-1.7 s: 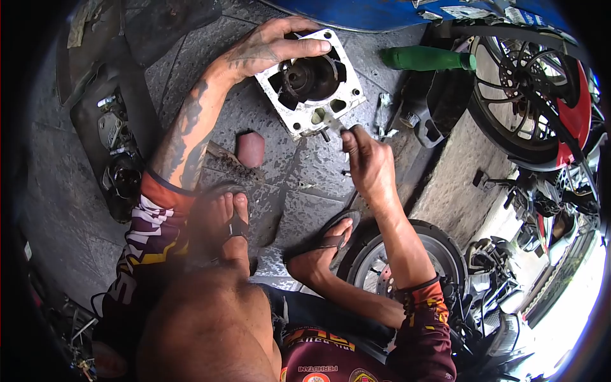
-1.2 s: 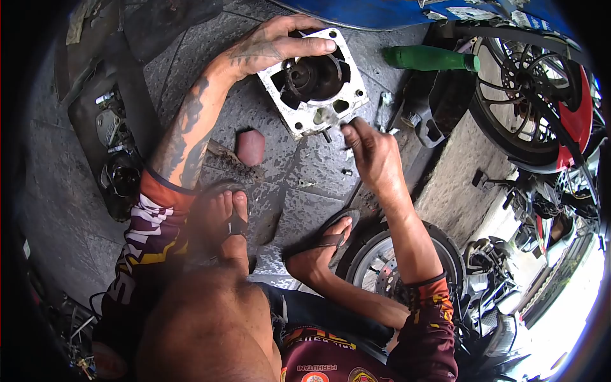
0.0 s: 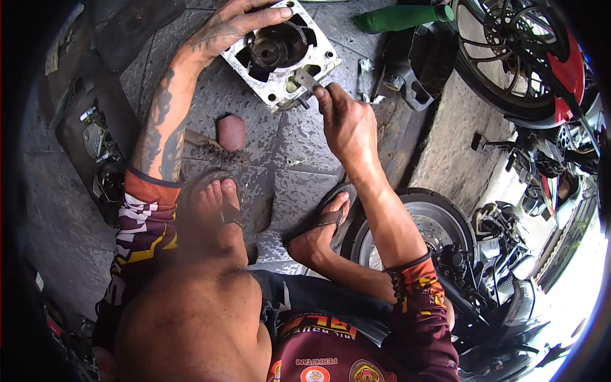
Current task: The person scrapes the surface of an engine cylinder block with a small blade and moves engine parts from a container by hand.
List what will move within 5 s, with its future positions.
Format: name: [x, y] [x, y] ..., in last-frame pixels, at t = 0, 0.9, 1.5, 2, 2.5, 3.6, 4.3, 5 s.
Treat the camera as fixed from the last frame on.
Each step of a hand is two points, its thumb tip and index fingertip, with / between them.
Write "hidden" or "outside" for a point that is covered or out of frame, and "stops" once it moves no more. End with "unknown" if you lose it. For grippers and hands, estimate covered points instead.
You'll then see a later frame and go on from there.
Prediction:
engine cylinder block: [282, 53] [285, 56] [286, 56] [286, 56] [290, 55] [313, 57] stops
small flat scraper blade: [307, 81] [322, 79] [324, 74] [337, 63] [338, 90] [334, 67] stops
left hand: [291, 12]/[288, 5] [285, 17]/[285, 7] [286, 15]/[288, 10] [284, 19]/[287, 11] [297, 15]/[300, 13] [329, 73]/[331, 21] [328, 70]/[334, 25] [328, 73]/[337, 29]
right hand: [319, 91]/[329, 102] [330, 90]/[339, 104] [333, 82]/[338, 97] [341, 75]/[343, 89] [356, 99]/[353, 102] [345, 80]/[350, 83] [345, 81]/[349, 85] [342, 82]/[344, 87]

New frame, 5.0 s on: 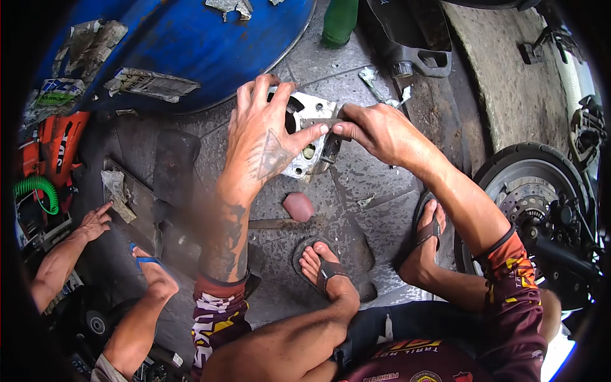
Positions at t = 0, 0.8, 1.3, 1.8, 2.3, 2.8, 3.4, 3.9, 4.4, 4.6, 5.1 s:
small flat scraper blade: [321, 123] [329, 114] [330, 121] [331, 116] [333, 118] [344, 123] [350, 121] [351, 115] [373, 73] [348, 94] [339, 101]
left hand: [318, 130]/[293, 90] [323, 126]/[291, 87] [318, 126]/[291, 90] [321, 124]/[294, 91] [323, 126]/[298, 90] [327, 130]/[312, 90] [330, 131]/[312, 90] [329, 128]/[312, 91] [328, 87]/[298, 61] [316, 78]/[291, 56] [288, 72]/[277, 74]
right hand: [334, 129]/[347, 124] [339, 121]/[357, 118] [342, 126]/[357, 122] [342, 120]/[357, 117] [346, 123]/[360, 114] [354, 130]/[367, 122] [359, 130]/[371, 123] [361, 120]/[373, 110] [377, 88]/[376, 94] [359, 109]/[361, 116] [347, 104]/[357, 100]

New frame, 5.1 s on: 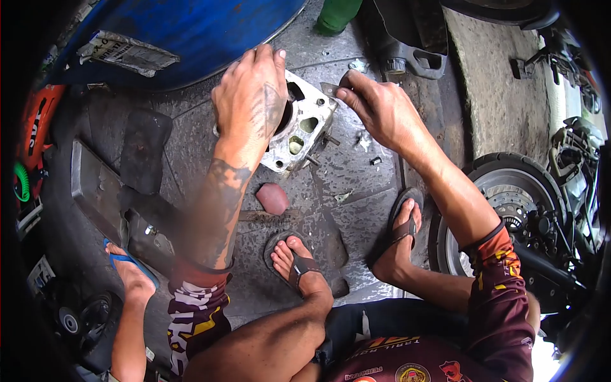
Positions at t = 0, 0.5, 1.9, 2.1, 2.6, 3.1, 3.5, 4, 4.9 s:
small flat scraper blade: [330, 90] [327, 92] [330, 93] [329, 89] [333, 99] [335, 100] [331, 106] [323, 123] [335, 100]
right hand: [339, 93]/[350, 91] [337, 95]/[350, 93] [340, 97]/[347, 92] [339, 95]/[345, 91] [342, 104]/[351, 103] [338, 107]/[348, 111] [336, 115]/[345, 121] [329, 129]/[340, 130] [342, 107]/[350, 107]

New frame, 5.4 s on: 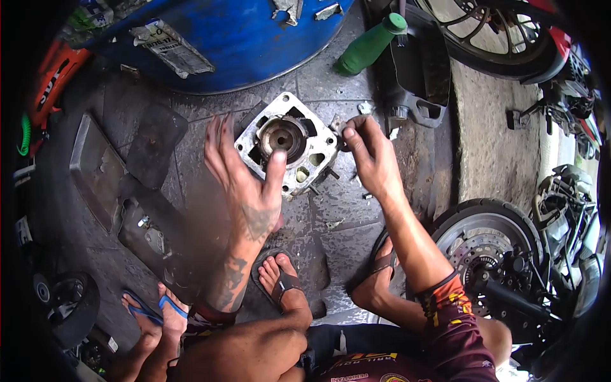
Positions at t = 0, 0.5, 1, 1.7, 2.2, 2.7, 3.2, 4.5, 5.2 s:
engine cylinder block: [285, 144] [286, 149] [284, 150] [285, 150] [286, 150] [289, 146] [298, 154] [301, 160] [300, 160]
small flat scraper blade: [338, 127] [319, 170] [311, 175] [310, 170] [311, 179] [325, 172] [321, 185] [324, 191] [325, 183]
left hand: [284, 152]/[229, 118] [248, 125]/[250, 123] [254, 121]/[251, 115] [256, 123]/[253, 116] [257, 122]/[253, 114] [266, 117]/[262, 109] [275, 118]/[268, 112] [288, 117]/[286, 111] [284, 116]/[289, 116]
right hand: [346, 130]/[351, 131] [328, 176]/[327, 175] [318, 183]/[329, 185] [314, 180]/[328, 187] [322, 183]/[331, 183] [319, 178]/[322, 174] [325, 191]/[328, 187] [326, 198]/[330, 195] [326, 193]/[330, 191]

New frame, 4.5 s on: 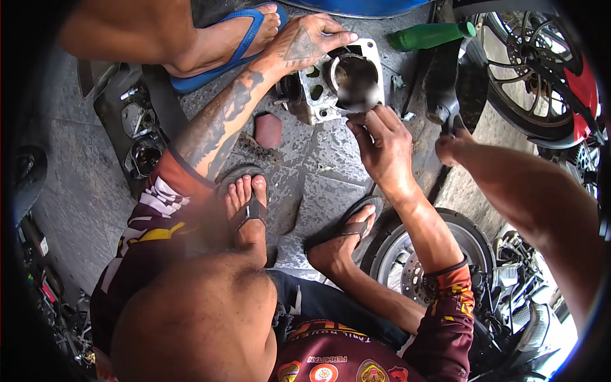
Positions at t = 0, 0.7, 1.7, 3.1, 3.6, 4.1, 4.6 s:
engine cylinder block: [340, 83] [342, 81] [342, 83] [352, 88] [357, 83] [336, 87] [333, 83]
small flat scraper blade: [354, 117] [359, 109] [341, 124] [361, 144] [377, 175] hidden hidden
left hand: [357, 38]/[350, 37] [357, 35]/[354, 41] [353, 37]/[349, 39] [361, 42]/[350, 41] [368, 44]/[347, 36] [314, 61]/[307, 39] [310, 62]/[295, 31]
right hand: [352, 124]/[359, 122] [355, 120]/[361, 118] [338, 130]/[345, 130] [367, 151]/[370, 146] [387, 182]/[389, 172] [373, 209]/[374, 203] [389, 179]/[389, 177]

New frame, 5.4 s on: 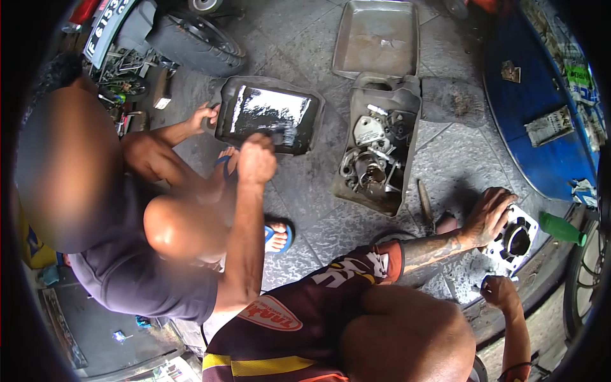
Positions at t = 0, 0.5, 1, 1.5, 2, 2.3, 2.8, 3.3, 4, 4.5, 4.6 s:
small flat scraper blade: [480, 289] [490, 283] [491, 279] [491, 280] [492, 279] [491, 281] [492, 280] [490, 278] [491, 281] [481, 302] [480, 303]
metal piston with pin: [372, 176] [372, 176] [372, 176] [372, 176] [372, 176] [372, 176] [372, 176] [372, 176] [390, 132] [461, 103] [461, 102]
left hand: [509, 215]/[516, 195] [509, 217]/[517, 199] [495, 207]/[500, 195] [507, 213]/[513, 196] [508, 213]/[514, 197] [508, 214]/[514, 197] [476, 210]/[476, 186] [360, 178]/[350, 175] [378, 147]/[381, 147] [450, 109]/[457, 120] [453, 103]/[456, 115]
right hand: [485, 290]/[486, 290] [487, 297]/[490, 296] [488, 294]/[490, 292] [488, 293]/[490, 291] [489, 292]/[490, 289] [488, 294]/[490, 290] [489, 292]/[490, 290] [487, 291]/[488, 290] [487, 297]/[489, 295] [486, 303]/[489, 300] [486, 304]/[489, 302]

